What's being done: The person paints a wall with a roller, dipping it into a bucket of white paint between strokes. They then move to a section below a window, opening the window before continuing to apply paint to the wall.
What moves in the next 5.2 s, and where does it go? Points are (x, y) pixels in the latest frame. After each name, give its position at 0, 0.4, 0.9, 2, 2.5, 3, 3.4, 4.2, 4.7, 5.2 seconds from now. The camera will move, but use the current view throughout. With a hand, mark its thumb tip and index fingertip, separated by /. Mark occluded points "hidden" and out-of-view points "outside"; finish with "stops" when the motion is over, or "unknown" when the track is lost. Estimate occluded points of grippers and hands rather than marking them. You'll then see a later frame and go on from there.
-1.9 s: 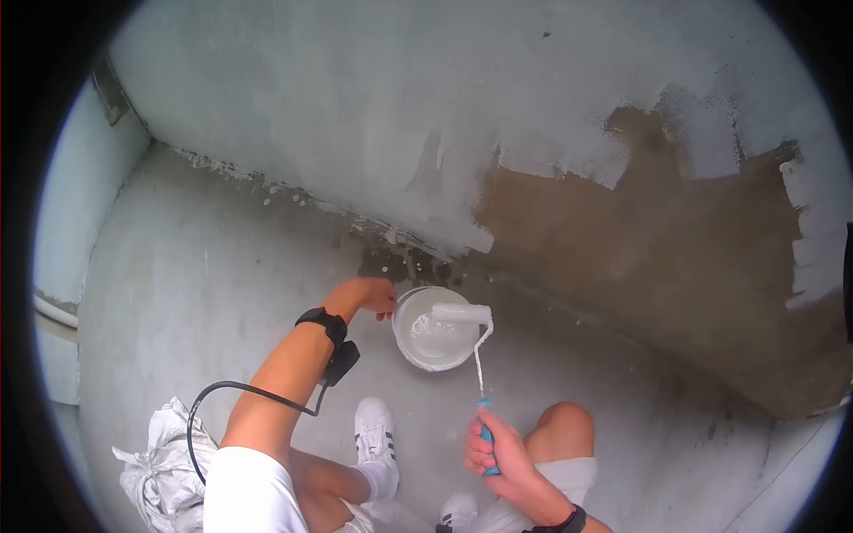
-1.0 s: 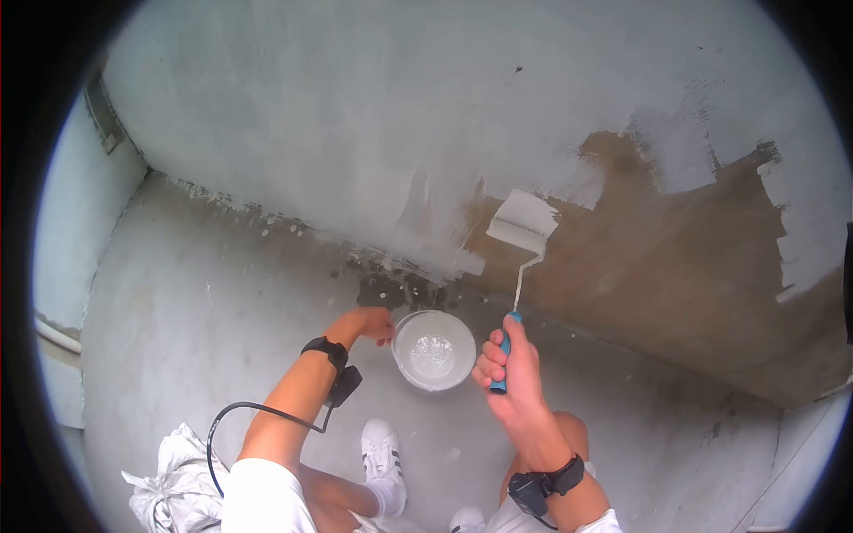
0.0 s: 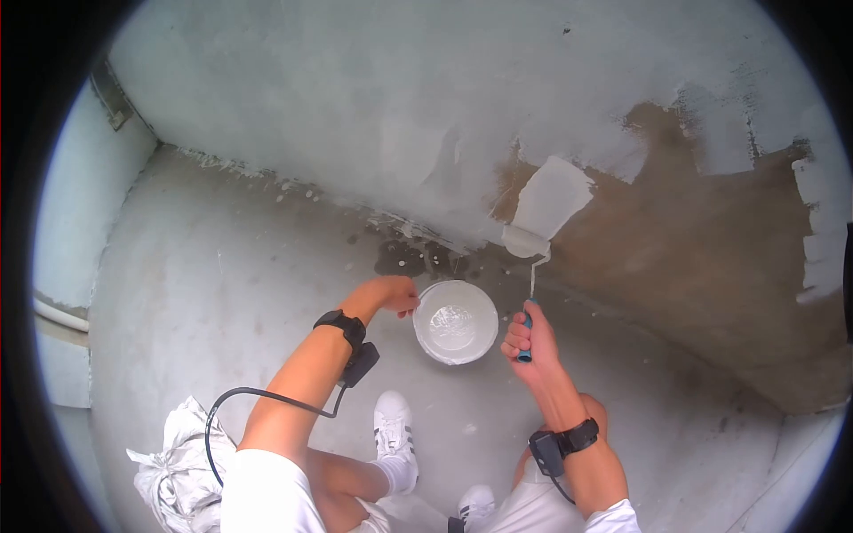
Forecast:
small paint roller with blue handle: (533, 270) (615, 233) (526, 294) hidden hidden hidden (617, 245) (530, 287) (557, 267) (732, 194)
right hand: (528, 302)/(523, 319) (617, 292)/(607, 325) (523, 318)/(522, 333) (606, 306)/(609, 326) unknown

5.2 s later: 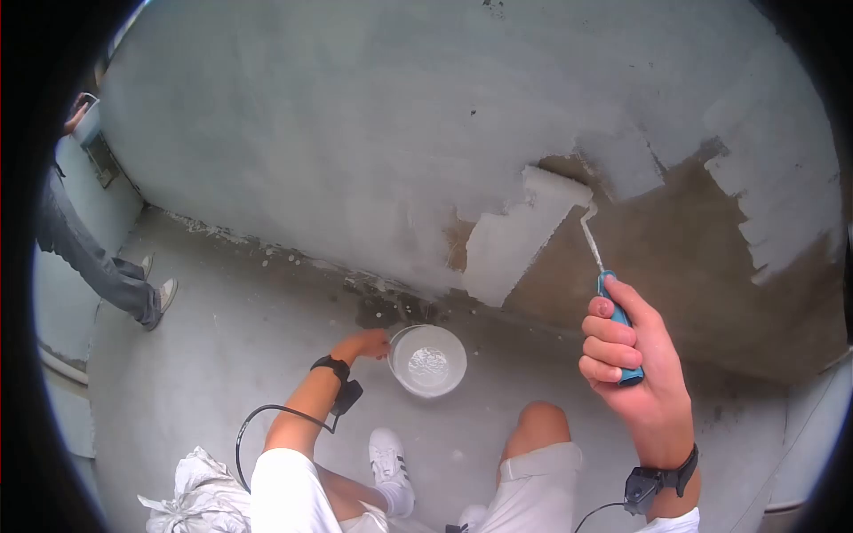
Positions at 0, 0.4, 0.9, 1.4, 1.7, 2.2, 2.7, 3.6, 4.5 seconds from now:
small paint roller with blue handle: (586, 229) (563, 240) (539, 278) (503, 280) (380, 235) (497, 277) (431, 256) (532, 288) (510, 297)
right hand: (616, 280)/(617, 312) (567, 304)/(556, 337) (547, 347)/(539, 368) (522, 336)/(513, 354) (404, 276)/(405, 297) (518, 322)/(512, 341) (461, 305)/(460, 325) (553, 346)/(550, 361) (541, 338)/(544, 352)

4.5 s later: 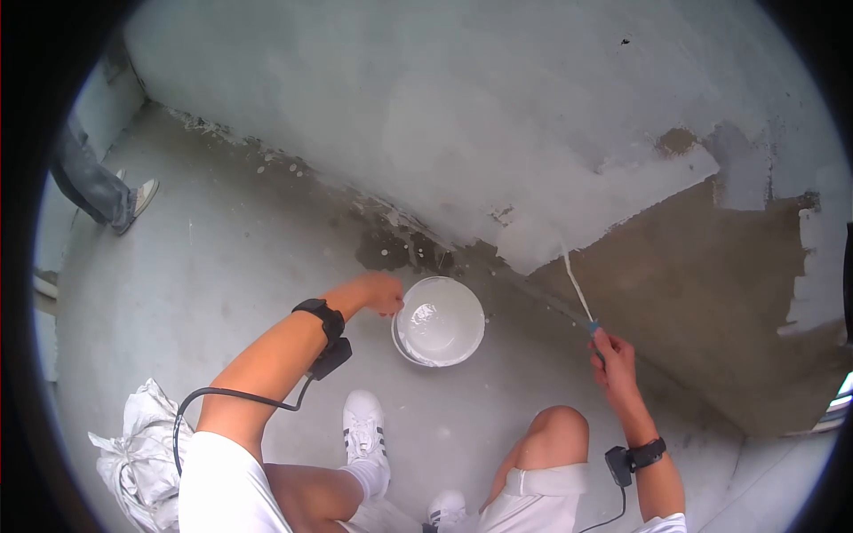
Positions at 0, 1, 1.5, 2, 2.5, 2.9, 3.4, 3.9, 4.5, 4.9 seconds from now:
small paint roller with blue handle: (569, 272) (554, 271) (523, 266) (541, 282) (487, 275) (490, 270) (470, 265) (468, 263) (546, 272) (543, 290)
right hand: (596, 330)/(591, 347) (566, 329)/(557, 345) (529, 316)/(522, 333) (561, 333)/(557, 347) (506, 297)/(512, 310) (522, 285)/(521, 290) (494, 274)/(495, 265) (496, 265)/(509, 253) (582, 332)/(584, 328) (562, 346)/(558, 345)

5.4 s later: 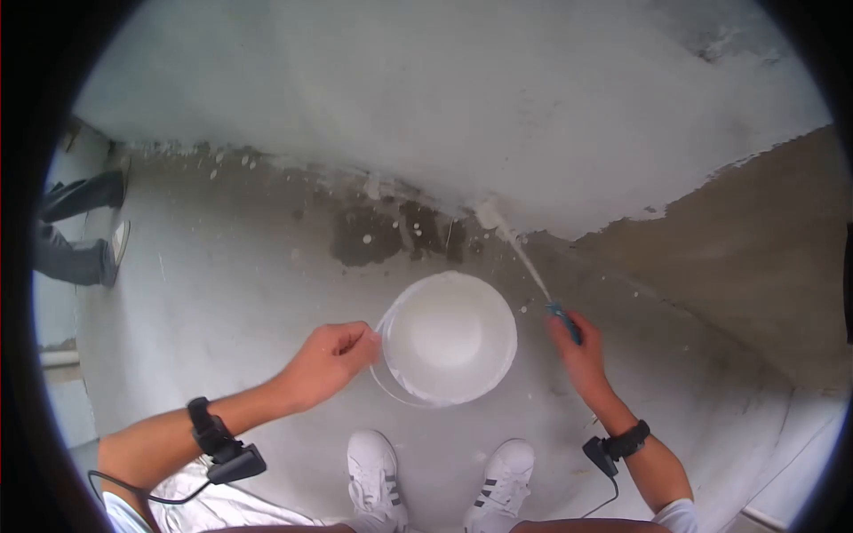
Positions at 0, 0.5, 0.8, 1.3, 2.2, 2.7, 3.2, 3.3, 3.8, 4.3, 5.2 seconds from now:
small paint roller with blue handle: (517, 248) (530, 258) (500, 268) (509, 263) (581, 290) (479, 230) (524, 254) (499, 246) (475, 229) (322, 172) (624, 282)
white paint bucket: (448, 338) (441, 329) (444, 326) (448, 324) (442, 327) (433, 344) (410, 334) (414, 337) (401, 333) (345, 339) (382, 363)
left hand: (377, 338)/(373, 361) (379, 357)/(376, 388) (379, 359)/(377, 391) (383, 355)/(383, 387) (377, 362)/(372, 393) (375, 376)/(360, 405) (359, 369)/(338, 397) (363, 370)/(341, 398) (366, 367)/(367, 398) (324, 375)/(330, 403) (347, 383)/(337, 413)
right hand: (563, 320)/(562, 323) (548, 333)/(544, 336) (546, 337)/(551, 323) (552, 342)/(557, 330) (602, 373)/(596, 366) (530, 297)/(523, 297) (554, 323)/(547, 321) (536, 315)/(531, 313) (521, 301)/(516, 298) (363, 204)/(367, 214) (660, 358)/(650, 351)

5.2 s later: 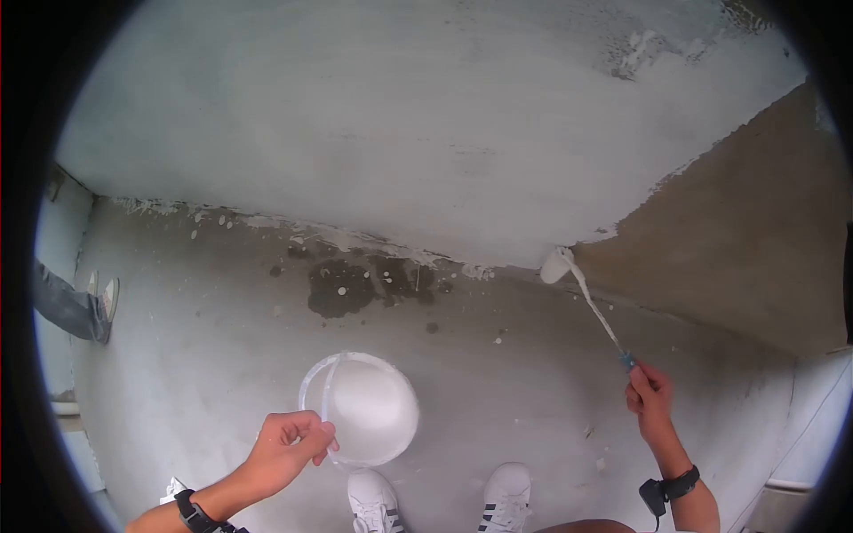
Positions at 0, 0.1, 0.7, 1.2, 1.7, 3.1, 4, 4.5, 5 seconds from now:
small paint roller with blue handle: (589, 301) (625, 309) (321, 203) (488, 247) (652, 334) (642, 276) (704, 205) (727, 109) (688, 105)
white paint bucket: (360, 409) (360, 409) (349, 408) (337, 413) (361, 422) (362, 425) (358, 433) (351, 440) (344, 445)
left hand: (331, 429)/(326, 456) (331, 428)/(326, 456) (322, 432)/(325, 456) (321, 430)/(325, 453) (334, 427)/(333, 451) (334, 432)/(332, 454) (355, 445)/(358, 466) stops
right hand: (634, 369)/(624, 364) (657, 383)/(647, 378) (401, 272)/(395, 276) (568, 329)/(554, 334) (656, 437)/(660, 419) (605, 362)/(577, 375) (678, 316)/(637, 338) (716, 289)/(674, 329) (690, 285)/(650, 318)

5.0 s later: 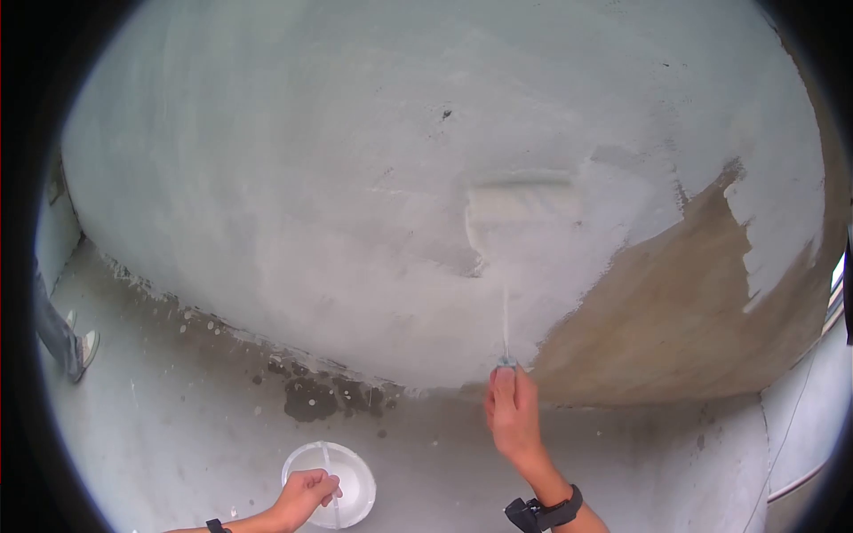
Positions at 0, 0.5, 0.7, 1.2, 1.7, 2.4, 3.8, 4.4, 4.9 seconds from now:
small paint roller with blue handle: (505, 286) (529, 370) (520, 366) (384, 309) (592, 391) (741, 180) hidden hidden outside
white paint bucket: (331, 485) (324, 482) (324, 481) (328, 481) (335, 478) (238, 319) hidden hidden hidden
left hand: (337, 482)/(341, 499) (328, 480)/(329, 499) (331, 479)/(330, 498) (327, 479)/(329, 497) (329, 470)/(335, 485) (195, 328)/(181, 362) unknown
right hand: (505, 372)/(495, 393) (555, 449)/(547, 447) (557, 450)/(554, 433) (465, 391)/(470, 365) (609, 466)/(610, 459) (821, 302)/(805, 329) unknown

